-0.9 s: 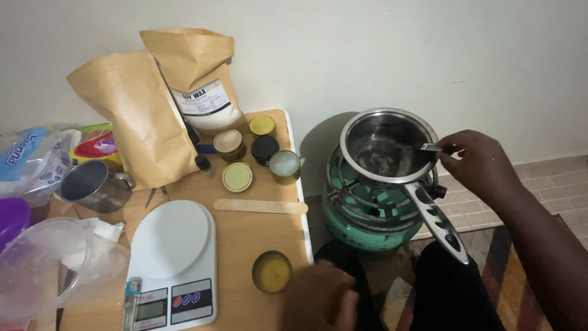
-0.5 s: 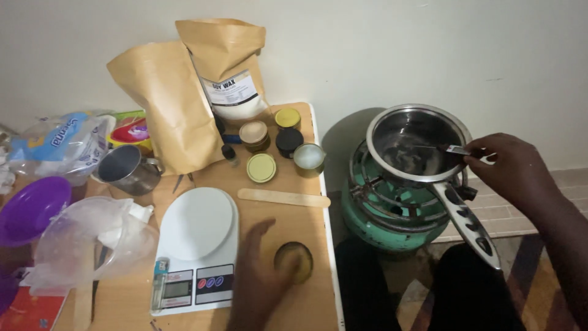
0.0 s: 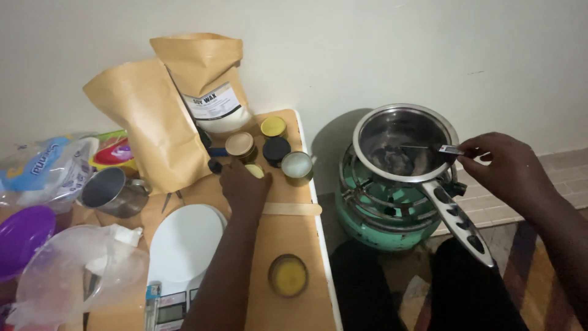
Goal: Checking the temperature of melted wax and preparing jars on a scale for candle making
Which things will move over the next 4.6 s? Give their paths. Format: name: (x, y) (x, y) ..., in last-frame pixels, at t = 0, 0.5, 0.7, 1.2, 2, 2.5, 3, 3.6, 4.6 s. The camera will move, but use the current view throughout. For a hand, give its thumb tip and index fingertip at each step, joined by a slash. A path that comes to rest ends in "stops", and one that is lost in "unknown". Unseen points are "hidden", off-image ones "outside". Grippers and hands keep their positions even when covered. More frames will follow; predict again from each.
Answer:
digital probe thermometer: (447, 149) (442, 149) (443, 150) (445, 150) (448, 154) (453, 153) (456, 150) (463, 143) (436, 150)
open round tin with yellow inside: (288, 275) (288, 275) (288, 275) (289, 276) (265, 216) (261, 173) stops
stack of pale gold lids: (252, 172) (234, 182) (225, 190) stops
left hand: (270, 174)/(239, 161) (244, 188)/(234, 174) (271, 214)/(263, 195) (286, 304)/(301, 254) (263, 239)/(269, 200) (265, 186)/(264, 166) (266, 193)/(259, 160) (399, 256)/(390, 235) (402, 266)/(398, 257)
right hand: (460, 159)/(457, 154) (455, 158)/(451, 153) (456, 160)/(452, 154) (457, 160)/(456, 154) (460, 165)/(456, 157) (466, 162)/(462, 156) (469, 159)/(464, 152) (472, 149)/(468, 145) (453, 155)/(448, 150)

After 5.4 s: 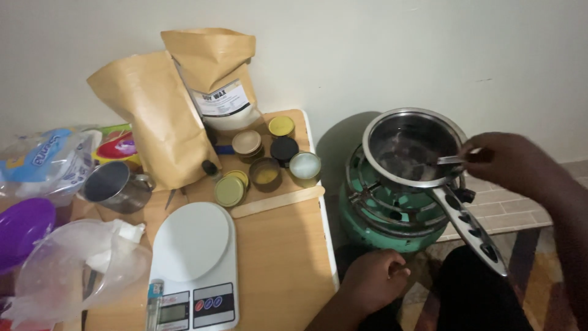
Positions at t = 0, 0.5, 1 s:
digital probe thermometer: (448, 160) (464, 146) (442, 158)
right hand: (466, 165)/(462, 161) (477, 155)/(472, 150) (461, 163)/(456, 156)

